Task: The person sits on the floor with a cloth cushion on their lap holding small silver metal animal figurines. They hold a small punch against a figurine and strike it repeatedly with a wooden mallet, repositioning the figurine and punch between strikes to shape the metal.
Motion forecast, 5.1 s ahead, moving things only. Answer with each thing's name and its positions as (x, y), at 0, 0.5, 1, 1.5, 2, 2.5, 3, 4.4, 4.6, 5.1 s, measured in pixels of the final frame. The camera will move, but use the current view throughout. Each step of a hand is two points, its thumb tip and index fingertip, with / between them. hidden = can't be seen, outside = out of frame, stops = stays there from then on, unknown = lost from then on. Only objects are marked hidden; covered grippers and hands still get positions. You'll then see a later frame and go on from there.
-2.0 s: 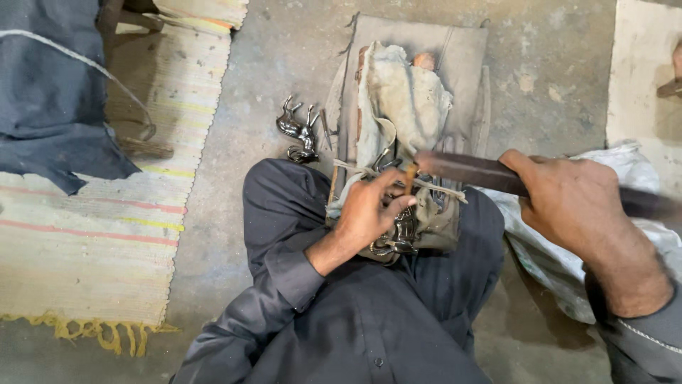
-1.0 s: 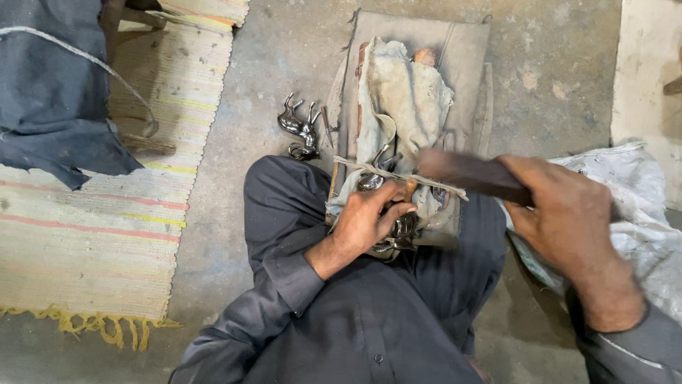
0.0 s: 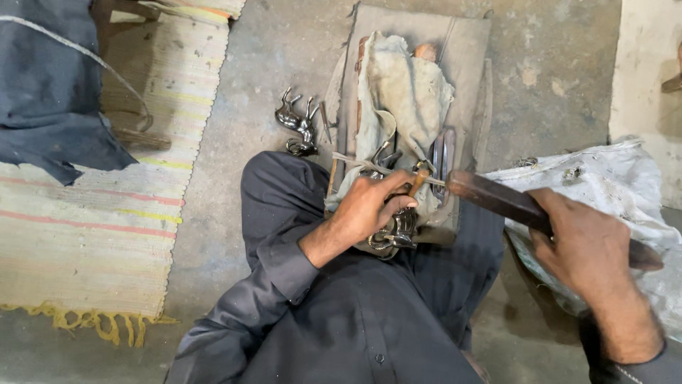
dark wooden mallet stick: (554, 219) (549, 189) (546, 175) (558, 193) (523, 166) (547, 172) (503, 188) hidden hidden hidden
small orange-handled punch: (416, 188) (412, 190) (414, 186) (402, 182) (407, 188) (408, 188) (358, 162) (363, 223) (375, 214) (365, 191)
large engraved silver deer figurine: (402, 220) (402, 220) (402, 220) (402, 220) (402, 220) (402, 220) (402, 220) (386, 197) (393, 184) (397, 167)
knotted beige cord strap: (389, 172) (389, 172) (389, 172) (389, 172) (389, 172) (389, 172) (389, 172) (397, 224) (403, 213) (404, 201)
left hand: (415, 203)/(415, 179) (414, 205)/(406, 188) (416, 202)/(408, 182) (409, 196)/(400, 175) (411, 204)/(402, 181) (413, 203)/(403, 184) (372, 177)/(362, 162) (376, 241)/(371, 213) (378, 223)/(382, 203) (388, 208)/(374, 181)
right hand: (534, 232)/(534, 195) (525, 197)/(516, 168) (534, 190)/(519, 160) (538, 205)/(522, 175) (515, 177)/(514, 144) (538, 176)/(518, 150) (490, 212)/(504, 190) (403, 237)/(429, 217) (412, 223)/(434, 212) (412, 216)/(429, 200)

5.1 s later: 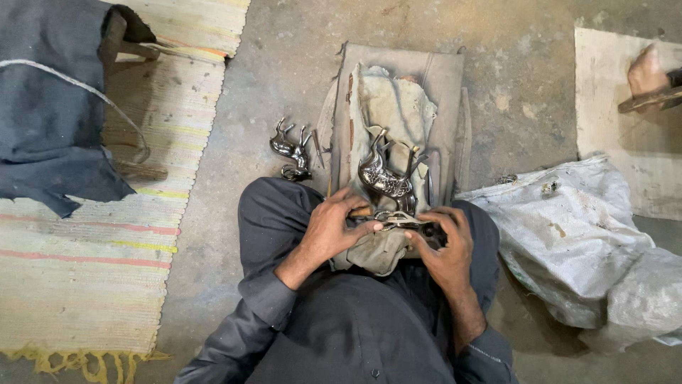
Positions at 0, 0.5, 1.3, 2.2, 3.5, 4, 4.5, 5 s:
dark wooden mallet stick: hidden (439, 300) (439, 300) (446, 275) (469, 266) (506, 191) (526, 172) (517, 169)
small orange-handled punch: (359, 212) (360, 204) (346, 187) (344, 175) (398, 169) (408, 180) (401, 181) (407, 176)
large engraved silver deer figurine: (390, 186) (395, 183) (397, 181) (408, 187) stops
left hand: (382, 227)/(367, 202) (373, 226)/(364, 201) (358, 195)/(349, 194) (357, 192)/(352, 170) (402, 187)/(401, 165) (410, 193)/(407, 171) (409, 193)/(400, 173) (413, 192)/(408, 166)
right hand: (406, 234)/(421, 218) (421, 236)/(429, 225) (405, 234)/(417, 218) (458, 245)/(460, 236) (462, 266)/(455, 253) (489, 204)/(505, 184) (506, 182)/(491, 156) (501, 178)/(499, 150)

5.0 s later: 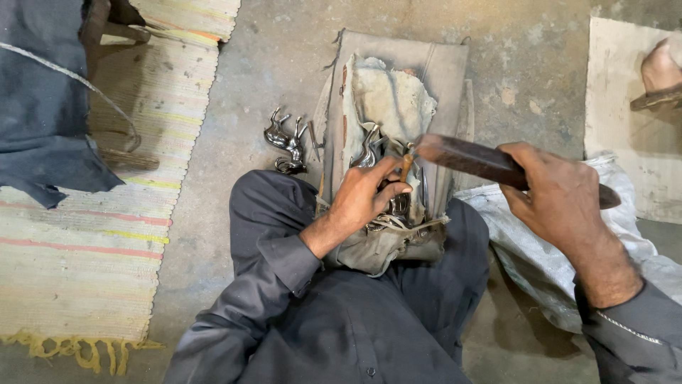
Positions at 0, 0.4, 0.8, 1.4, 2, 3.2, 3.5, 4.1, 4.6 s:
dark wooden mallet stick: (517, 172) (547, 177) (533, 207) (525, 237) (530, 177) (541, 199) (544, 198) (517, 168) (524, 162)
small orange-handled punch: (404, 173) (418, 178) (427, 182) (421, 176) (415, 178) (427, 182) (433, 190) (413, 177) (407, 175)
left hand: (410, 190)/(405, 162) (415, 193)/(419, 169) (420, 197)/(429, 175) (420, 192)/(427, 165) (413, 193)/(417, 168) (421, 197)/(429, 172) (421, 204)/(439, 182) (412, 191)/(414, 163) (410, 192)/(406, 168)
right hand: (501, 179)/(500, 150) (526, 190)/(515, 151) (520, 219)/(521, 184) (510, 250)/(510, 218) (516, 192)/(510, 152) (526, 207)/(523, 179) (518, 221)/(532, 198) (508, 180)/(521, 156) (514, 177)/(508, 143)

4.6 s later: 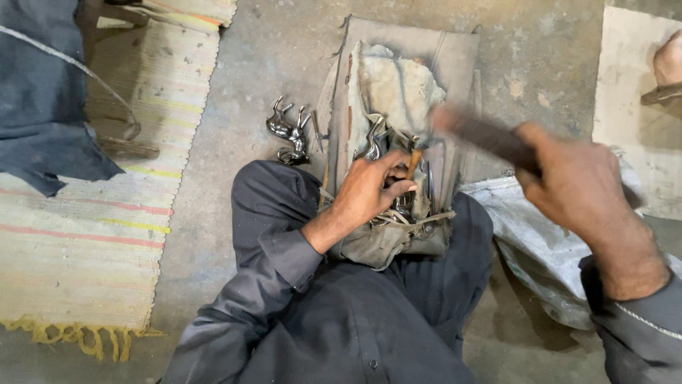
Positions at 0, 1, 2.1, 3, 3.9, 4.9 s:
dark wooden mallet stick: (533, 157) (548, 183) (545, 179) (563, 186) (524, 201) (505, 171)
small orange-handled punch: (411, 169) (431, 176) (414, 176) (430, 180) (422, 178) (396, 164)
left hand: (415, 186)/(411, 161) (423, 192)/(434, 165) (415, 191)/(412, 166) (423, 195)/(436, 171) (419, 195)/(423, 165) (406, 176)/(396, 156)
right hand: (521, 172)/(516, 137) (534, 192)/(542, 167) (526, 189)/(519, 161) (546, 198)/(546, 168) (523, 214)/(532, 191) (494, 199)/(512, 183)

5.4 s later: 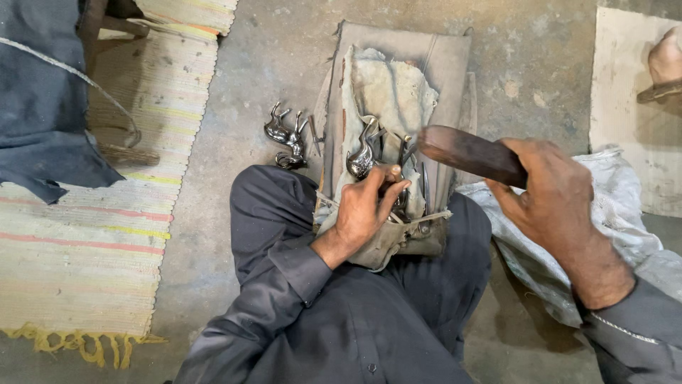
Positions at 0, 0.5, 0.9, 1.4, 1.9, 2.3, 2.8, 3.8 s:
dark wooden mallet stick: (501, 163) (551, 164) (547, 188) (510, 211) (485, 223) (514, 235) (490, 227) (546, 167)
small orange-handled punch: (392, 177) (407, 168) (429, 166) (440, 181) (441, 187) (442, 194) (414, 160) (421, 162)
left hand: (403, 185)/(391, 172) (412, 179)/(405, 158) (424, 183)/(433, 157) (423, 197)/(446, 176) (426, 207)/(445, 182) (424, 205)/(455, 187) (415, 178)/(412, 152) (418, 179)/(418, 157)
right hand: (485, 173)/(499, 144) (531, 172)/(512, 142) (527, 199)/(524, 163) (501, 226)/(517, 206) (469, 247)/(482, 236) (489, 237)/(508, 229) (481, 246)/(496, 228) (516, 178)/(512, 144)

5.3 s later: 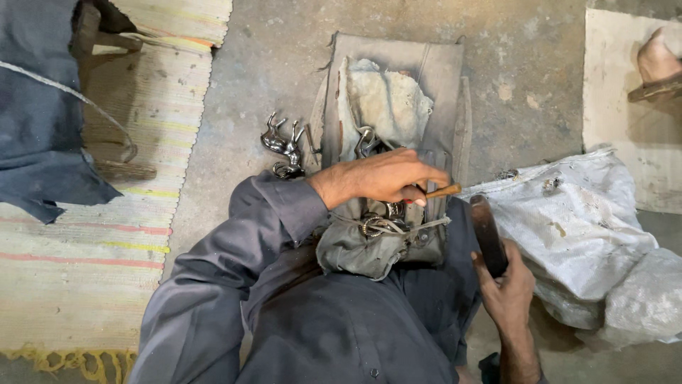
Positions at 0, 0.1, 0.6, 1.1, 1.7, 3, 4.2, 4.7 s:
dark wooden mallet stick: (490, 240) (492, 236) (494, 238) (478, 241) (485, 244) (527, 208) (506, 250) (486, 250)
small orange-handled punch: (438, 193) (439, 194) (435, 202) (439, 203) (441, 193) (438, 194) (443, 209) (440, 182)
left hand: (424, 208)/(448, 184) (425, 210)/(444, 189) (417, 213)/(447, 196) (422, 216)/(448, 197) (430, 213)/(448, 195) (426, 211)/(447, 186) (422, 220)/(453, 203) (439, 204)/(457, 183)
right hand: (476, 257)/(493, 244) (473, 255)/(491, 245) (487, 255)/(503, 240) (463, 261)/(478, 251) (488, 272)/(500, 241) (514, 229)/(527, 211) (481, 254)/(498, 255) (480, 270)/(494, 250)

